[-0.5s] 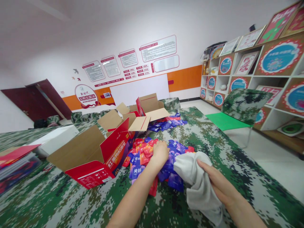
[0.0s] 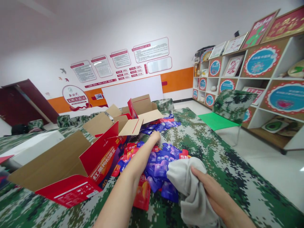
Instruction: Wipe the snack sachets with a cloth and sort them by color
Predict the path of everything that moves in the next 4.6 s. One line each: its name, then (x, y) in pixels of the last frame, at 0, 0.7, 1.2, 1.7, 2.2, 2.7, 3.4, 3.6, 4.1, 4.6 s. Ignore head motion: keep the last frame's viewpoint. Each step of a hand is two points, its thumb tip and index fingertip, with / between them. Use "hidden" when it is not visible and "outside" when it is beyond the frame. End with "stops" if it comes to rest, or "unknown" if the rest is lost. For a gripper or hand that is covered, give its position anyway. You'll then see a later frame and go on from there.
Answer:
light grey cloth: (191, 189) (191, 191) (196, 192) (204, 191) (199, 198) (198, 191) (193, 174) (190, 176) (197, 188) (197, 189)
purple snack sachet: hidden hidden (170, 140) (196, 165) (184, 158) (175, 155) (173, 155) (170, 154) (170, 155) hidden
left hand: (160, 138)/(159, 135) (159, 139)/(161, 132) (162, 143)/(169, 134) (177, 165)/(190, 150) (187, 163)/(178, 149) (178, 160)/(167, 150) (177, 156)/(181, 155) (170, 151)/(173, 152) (164, 162)/(167, 157) (162, 142)/(160, 140)
right hand: (192, 168)/(183, 163) (191, 169)/(182, 164) (196, 166)/(187, 162) (206, 162)/(198, 153) (194, 166)/(184, 159) (195, 166)/(196, 159) (183, 178)/(179, 166) (184, 180)/(177, 166) (198, 163)/(197, 157) (197, 163)/(197, 157)

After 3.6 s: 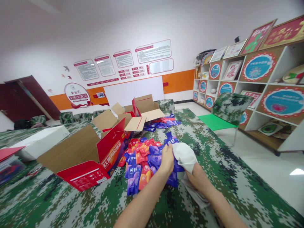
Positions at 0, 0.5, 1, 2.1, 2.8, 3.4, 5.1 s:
light grey cloth: (188, 163) (194, 174) (194, 174) (194, 175) (194, 173) (200, 175) (187, 165)
purple snack sachet: hidden hidden hidden hidden (162, 131) (197, 148) (175, 146)
left hand: (172, 143)/(175, 144) (166, 154)/(169, 150) (164, 137)/(162, 136) (157, 130)/(156, 131) (160, 134)/(160, 134) (195, 164)/(198, 159) (173, 146)/(172, 143)
right hand: (183, 167)/(178, 156) (195, 154)/(195, 150) (194, 154)/(195, 150) (194, 154)/(194, 150) (197, 152)/(196, 148) (201, 151)/(196, 148) (185, 163)/(182, 159)

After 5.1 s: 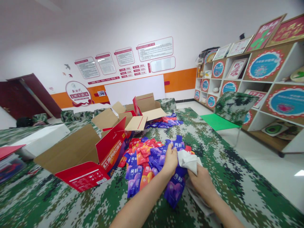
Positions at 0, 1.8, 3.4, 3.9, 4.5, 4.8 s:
light grey cloth: (191, 168) (204, 167) (191, 158) (188, 158) (184, 153) (197, 153)
purple snack sachet: hidden hidden (179, 135) (181, 144) (170, 136) (163, 151)
right hand: (189, 166)/(186, 161) (209, 156)/(212, 154) (184, 132)/(183, 132) (185, 140)/(184, 137) (177, 161)/(173, 148) (198, 145)/(198, 140)

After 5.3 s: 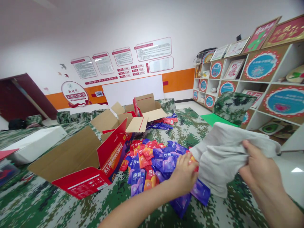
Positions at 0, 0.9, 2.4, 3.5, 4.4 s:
light grey cloth: (224, 155) (220, 160) (210, 170) (210, 172) (212, 177)
purple snack sachet: hidden hidden hidden (169, 128) (208, 158)
pile of purple and red sachets: (159, 167) (149, 169) stops
left hand: (195, 174)/(198, 163) (181, 176)/(183, 166) (167, 132)/(165, 131) (170, 136)/(171, 130) (200, 161)/(195, 161)
right hand: (241, 141)/(245, 134) (232, 140)/(233, 135) (214, 154)/(212, 150) (214, 156)/(211, 153) (220, 152)/(209, 151)

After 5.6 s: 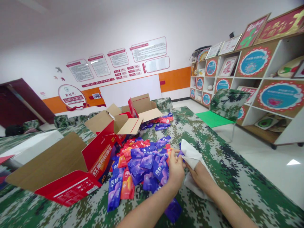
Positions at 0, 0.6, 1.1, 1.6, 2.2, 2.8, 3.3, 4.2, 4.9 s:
light grey cloth: (194, 163) (194, 167) (193, 169) (192, 166) (192, 164) (194, 169) (196, 175) (198, 172) (196, 167)
purple snack sachet: (181, 154) (168, 148) (162, 153) hidden hidden hidden hidden hidden hidden
purple snack sachet: hidden hidden hidden hidden hidden (175, 131) (176, 136) (178, 149) (176, 168)
left hand: (183, 154)/(180, 153) (164, 145)/(166, 143) (157, 148)/(154, 146) (159, 131)/(157, 130) (160, 130)/(160, 131) (169, 133)/(169, 134) unknown
right hand: (186, 165)/(181, 155) (186, 165)/(182, 152) (188, 160)/(184, 151) (187, 160)/(185, 151) (187, 160)/(184, 153) (197, 152)/(191, 150) (199, 152)/(189, 149) (180, 166)/(177, 158) (200, 151)/(198, 148)

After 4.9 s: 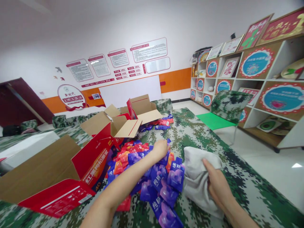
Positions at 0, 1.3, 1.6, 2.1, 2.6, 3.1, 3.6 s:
light grey cloth: (199, 177) (197, 180) (202, 181) (199, 184) (192, 186) (178, 185) (172, 187)
purple snack sachet: hidden (170, 137) (184, 156) (178, 177) (165, 180) (147, 179) (153, 179)
pile of purple and red sachets: (144, 175) (144, 175) (144, 175) (144, 175) (137, 177) (130, 177) (128, 179)
left hand: (170, 147)/(166, 145) (163, 150)/(168, 138) (177, 175)/(177, 158) (178, 187)/(176, 171) (164, 186)/(162, 173) (145, 174)/(147, 168) (154, 184)/(152, 171)
right hand: (204, 159)/(201, 155) (201, 161)/(196, 157) (198, 165)/(197, 157) (183, 176)/(180, 166) (172, 171)/(168, 164) (150, 179)/(150, 166) (167, 169)/(161, 164)

